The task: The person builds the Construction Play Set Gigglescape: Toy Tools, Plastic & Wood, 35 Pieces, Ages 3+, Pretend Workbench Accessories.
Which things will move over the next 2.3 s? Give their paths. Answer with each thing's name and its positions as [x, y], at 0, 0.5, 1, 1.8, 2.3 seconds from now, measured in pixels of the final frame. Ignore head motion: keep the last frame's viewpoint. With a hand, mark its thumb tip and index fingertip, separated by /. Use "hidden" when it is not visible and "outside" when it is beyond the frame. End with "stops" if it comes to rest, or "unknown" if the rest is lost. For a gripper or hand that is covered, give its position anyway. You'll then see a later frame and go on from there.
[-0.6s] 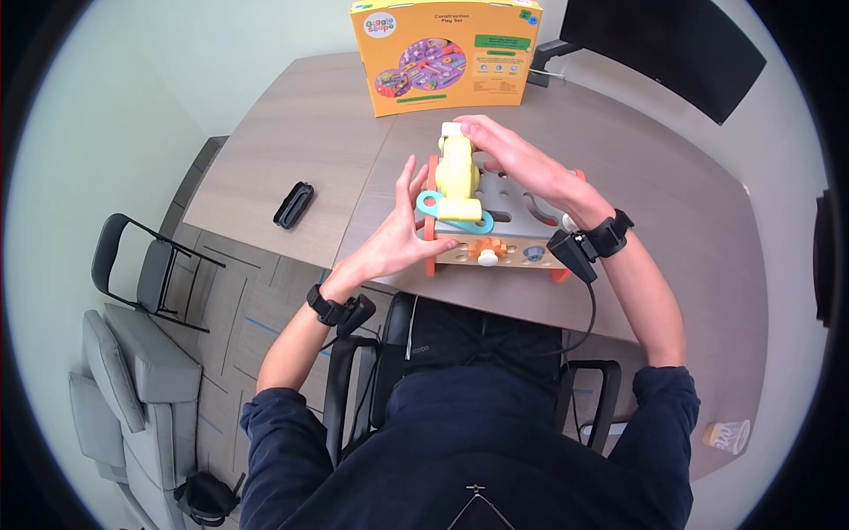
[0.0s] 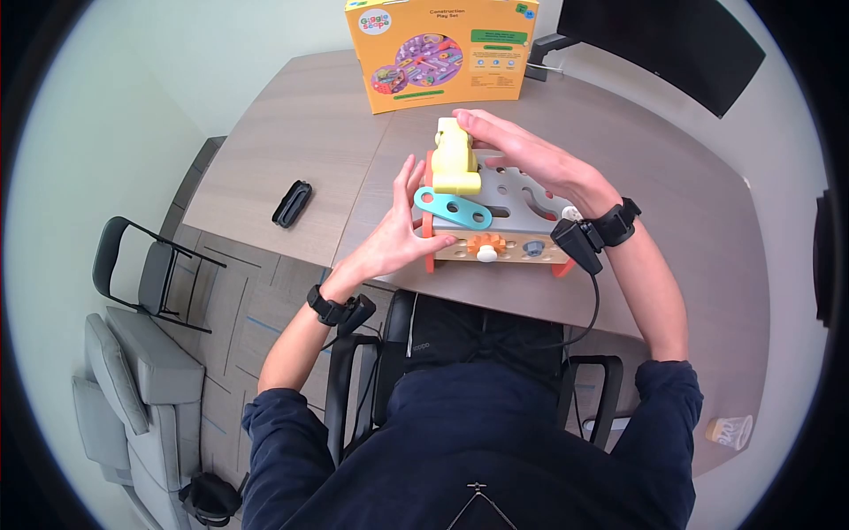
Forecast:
yellow toy drill press: [454, 156] [455, 158] [453, 177] [453, 179] [451, 157]
left hand: [455, 239]/[408, 155] [455, 239]/[408, 153] [454, 241]/[406, 154] [452, 241]/[407, 154] [434, 252]/[391, 166]
right hand: [463, 120]/[455, 121] [463, 124]/[453, 120] [452, 153]/[454, 121] [455, 144]/[448, 126] [466, 117]/[454, 119]

